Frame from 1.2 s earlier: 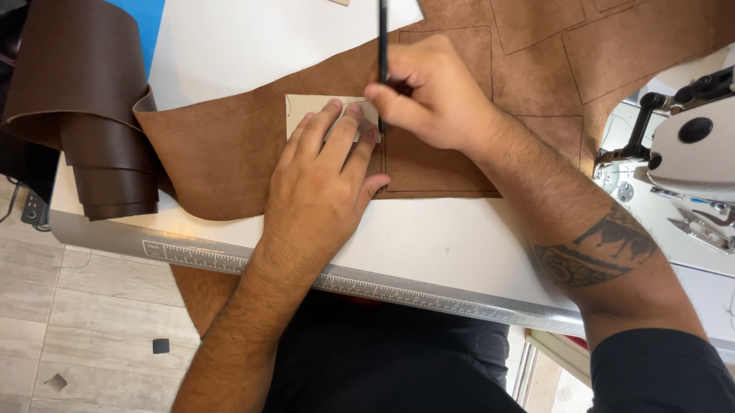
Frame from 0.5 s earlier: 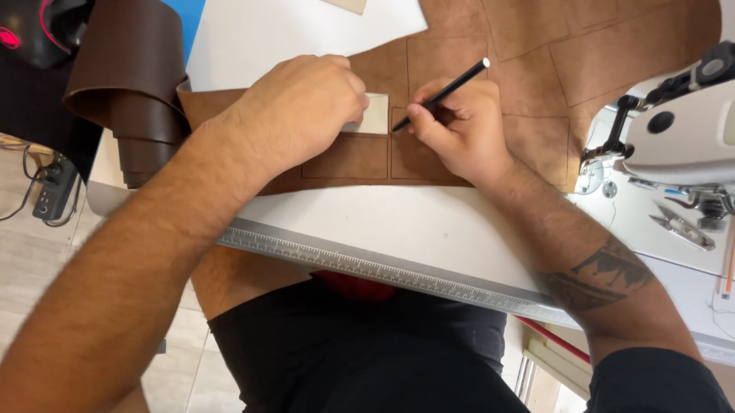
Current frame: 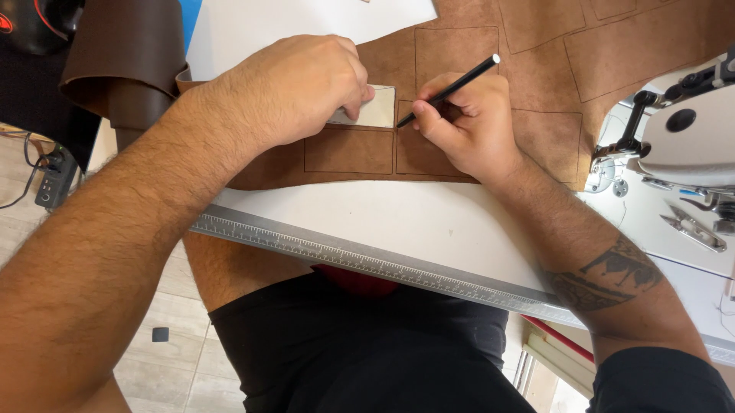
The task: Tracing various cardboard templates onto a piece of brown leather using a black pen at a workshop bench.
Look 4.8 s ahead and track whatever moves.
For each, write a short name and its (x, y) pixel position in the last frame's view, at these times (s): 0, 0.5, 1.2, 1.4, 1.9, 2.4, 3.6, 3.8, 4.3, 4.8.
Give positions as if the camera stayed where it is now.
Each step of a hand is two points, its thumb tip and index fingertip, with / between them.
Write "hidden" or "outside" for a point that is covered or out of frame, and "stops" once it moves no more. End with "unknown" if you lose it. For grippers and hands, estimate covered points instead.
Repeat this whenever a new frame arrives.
black pen with white end: (448, 92) (437, 108) (376, 131) (369, 130) (384, 125) (358, 48) (346, 78) (345, 83) (345, 63) (346, 48)
left hand: (331, 103)/(349, 120) (327, 105)/(348, 120) (338, 110)/(347, 115) (340, 108)/(354, 116) (340, 103)/(336, 107) (446, 194)/(391, 113) (448, 196)/(399, 110) (447, 196)/(398, 116) (444, 193)/(394, 105) (443, 192)/(391, 104)
right hand: (416, 99)/(419, 119) (398, 111)/(405, 122) (344, 138)/(342, 127) (338, 139)/(334, 126) (346, 130)/(343, 123) (327, 61)/(326, 69) (318, 84)/(316, 91) (315, 93)/(315, 98) (316, 69)/(313, 81) (317, 52)/(316, 61)

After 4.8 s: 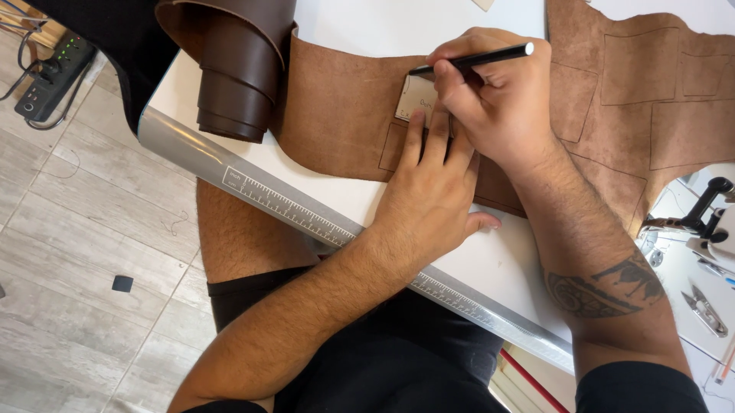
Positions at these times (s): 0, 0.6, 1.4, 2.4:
black pen with white end: (471, 61) (477, 68) (569, 101) (573, 100)
right hand: (439, 56)/(431, 63) (444, 60)/(440, 66) (534, 93)/(525, 102) (539, 92)/(526, 102)

